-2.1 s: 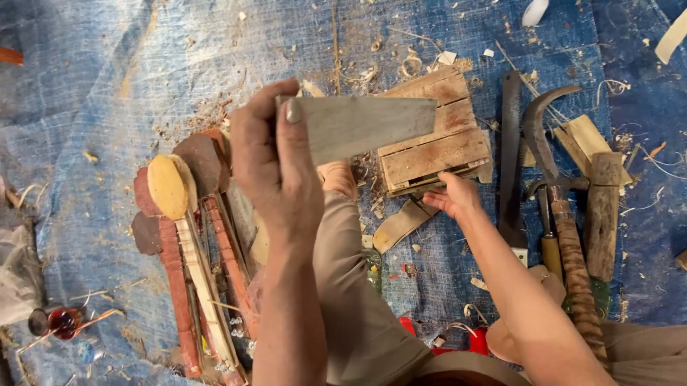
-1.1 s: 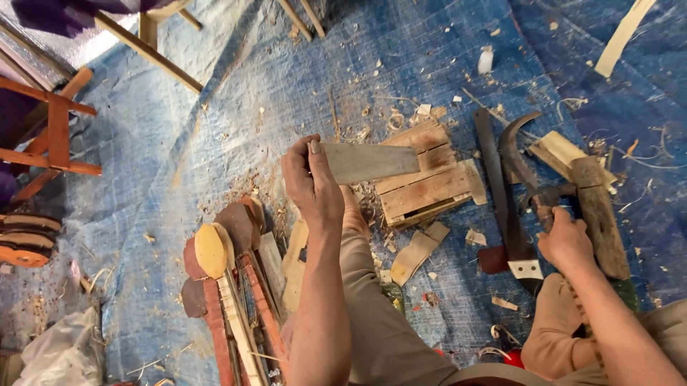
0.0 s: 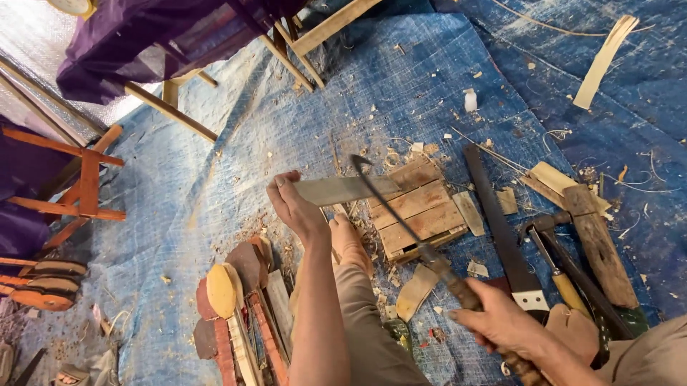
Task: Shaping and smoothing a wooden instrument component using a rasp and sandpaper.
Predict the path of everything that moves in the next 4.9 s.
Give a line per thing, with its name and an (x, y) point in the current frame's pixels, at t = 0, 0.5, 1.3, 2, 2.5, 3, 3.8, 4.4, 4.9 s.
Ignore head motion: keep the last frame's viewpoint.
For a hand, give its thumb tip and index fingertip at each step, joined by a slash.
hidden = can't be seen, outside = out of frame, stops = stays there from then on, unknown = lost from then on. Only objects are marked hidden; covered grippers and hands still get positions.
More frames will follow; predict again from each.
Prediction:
flat tapered gray wooden slat: (343, 190) (342, 190) (316, 216) (308, 215) (317, 212) (319, 221) (327, 200) (320, 200) (319, 200)
hooked billhook knife with long wooden handle: (434, 258) (414, 257) (411, 251) (464, 251) hidden hidden (397, 253) (390, 263) (377, 263)
left hand: (280, 182)/(295, 177) (282, 182)/(296, 178) (272, 201)/(288, 195) (274, 199)/(287, 193) (284, 188)/(295, 182) (273, 199)/(294, 190) (262, 190)/(283, 185) (260, 190)/(282, 181) (252, 193)/(277, 183)
right hand: (451, 317)/(456, 305) (433, 314)/(429, 293) (452, 281)/(446, 273) (522, 307)/(515, 291) unknown

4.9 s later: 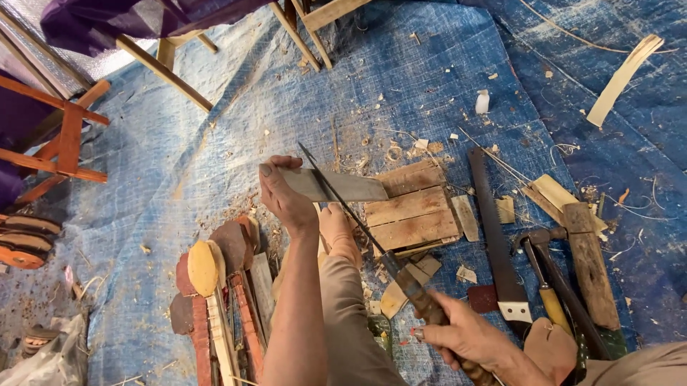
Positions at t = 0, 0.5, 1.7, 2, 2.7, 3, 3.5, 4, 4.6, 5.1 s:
flat tapered gray wooden slat: (335, 187) (350, 182) (341, 182) (340, 180) (340, 181) (341, 181) (348, 180) (342, 183) (347, 189) (348, 187)
hooked billhook knife with long wooden handle: (395, 267) (395, 260) (402, 262) (400, 261) (419, 258) (423, 253) (399, 261) (399, 260) (438, 253) (491, 239)
left hand: (262, 170)/(291, 161) (269, 170)/(296, 167) (281, 163)/(306, 160) (281, 164)/(306, 163) (276, 166)/(300, 163) (279, 167)/(303, 164) (278, 168)/(302, 166) (275, 170)/(300, 167) (283, 169)/(305, 165) (303, 163)/(311, 160)
right hand: (421, 331)/(415, 309) (422, 325)/(415, 306) (426, 329)/(421, 305) (424, 330)/(420, 311) (431, 313)/(433, 305) (432, 308)/(434, 302) (425, 329)/(421, 314) (424, 329)/(424, 318) (449, 302)/(453, 301) (496, 293)/(495, 290)

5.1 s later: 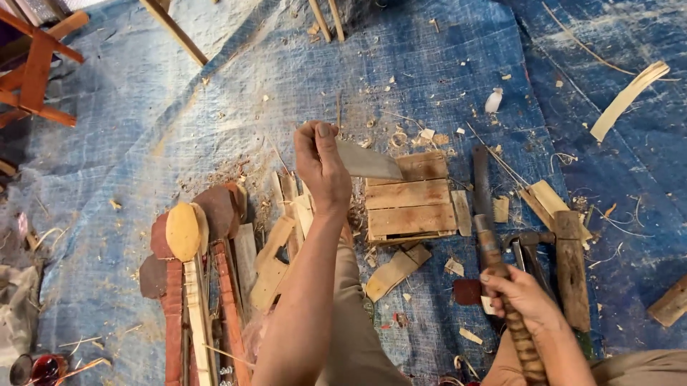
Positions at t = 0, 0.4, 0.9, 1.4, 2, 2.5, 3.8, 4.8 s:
flat tapered gray wooden slat: (366, 162) (365, 161) (375, 158) (373, 155) (383, 145) (391, 145) (389, 152) (387, 153)
hooked billhook knife with long wooden handle: (484, 231) (479, 243) (491, 260) (483, 254) (483, 254) (483, 245) (433, 260) (445, 253)
left hand: (324, 132)/(330, 130) (337, 130)/(318, 117) (345, 134)/(337, 118) (344, 130)/(337, 118) (347, 126)/(341, 116) (356, 130)/(352, 118) (355, 134)/(347, 125) (354, 134)/(347, 124)
right hand: (485, 282)/(483, 279) (478, 292)/(482, 292) (487, 291)/(506, 281) (405, 240)/(408, 246) (415, 228)/(418, 230) (477, 275)/(494, 252) (444, 325)/(443, 315) (441, 305)/(447, 305)

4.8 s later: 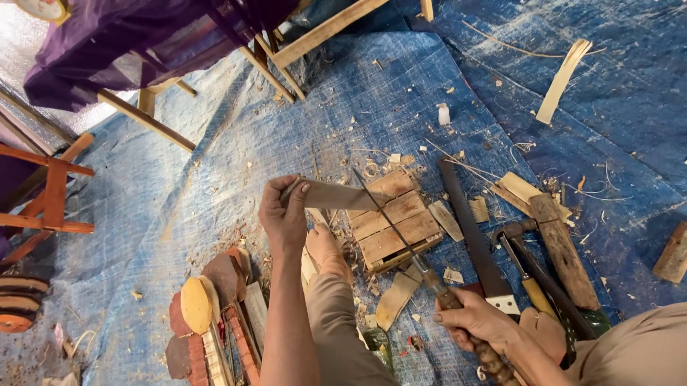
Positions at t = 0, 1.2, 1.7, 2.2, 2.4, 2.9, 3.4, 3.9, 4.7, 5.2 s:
flat tapered gray wooden slat: (338, 196) (339, 198) (335, 189) (342, 194) (340, 195) (338, 195) (339, 195) (337, 193) (330, 197) (324, 190)
hooked billhook knife with long wooden handle: (425, 270) (429, 273) (424, 258) (448, 249) (431, 272) (433, 284) (428, 270) (432, 264) (427, 263) (417, 254)
left hand: (305, 188)/(296, 182) (304, 187)/(295, 180) (308, 182)/(300, 175) (322, 186)/(312, 179) (321, 188)/(310, 180) (320, 187)/(309, 178) (315, 188)/(305, 179) (311, 184)/(302, 178) (302, 185)/(293, 178) (301, 189)/(293, 179)
right hand: (434, 322)/(441, 320) (433, 313)/(441, 311) (435, 304)/(441, 301) (441, 290)/(442, 268) (429, 309)/(430, 283) (431, 321)/(441, 284) (426, 306)/(429, 287) (433, 295)/(445, 264) (425, 286)/(433, 272) (420, 293)/(431, 262)

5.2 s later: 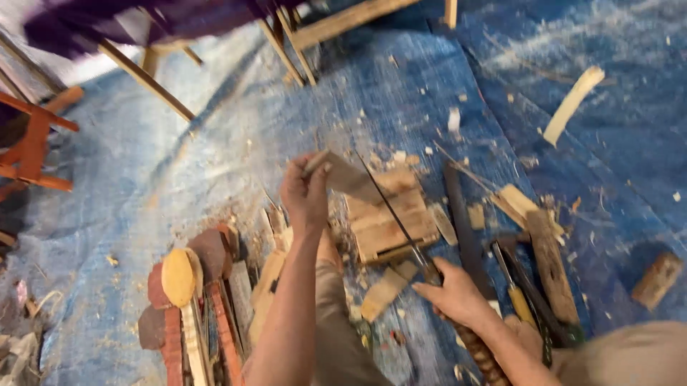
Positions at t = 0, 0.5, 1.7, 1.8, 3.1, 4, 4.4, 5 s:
hooked billhook knife with long wooden handle: (422, 259) (429, 270) (421, 272) (432, 268) (413, 282) (419, 273) (409, 282) (413, 283)
left hand: (325, 173)/(320, 161) (328, 172)/(322, 163) (324, 176)/(319, 166) (322, 177)/(318, 166) (311, 176)/(310, 176) (314, 181)/(311, 169) stops
right hand: (419, 297)/(433, 270) (423, 294)/(432, 271) (416, 308)/(419, 282) (425, 294)/(430, 280) (407, 314)/(408, 290) (412, 308)/(415, 291) (403, 323)/(405, 305) (409, 320)/(412, 304)

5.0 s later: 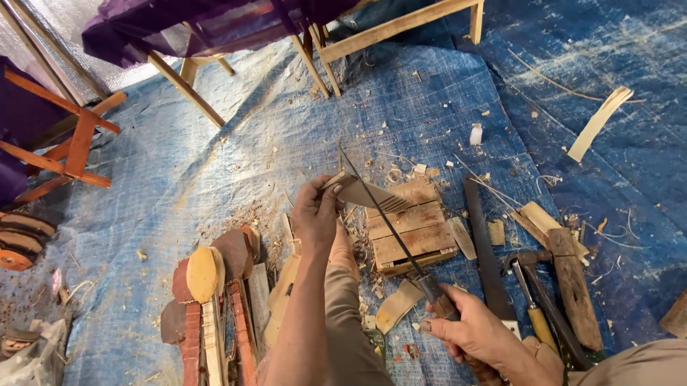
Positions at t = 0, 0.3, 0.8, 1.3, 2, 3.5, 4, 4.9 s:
right hand: (425, 324)/(428, 308) (427, 323)/(430, 308) (430, 326)/(431, 313) (430, 328)/(433, 317) (430, 328)/(432, 315) (434, 327)/(436, 318) (426, 321)/(429, 310) (428, 333)/(436, 322)

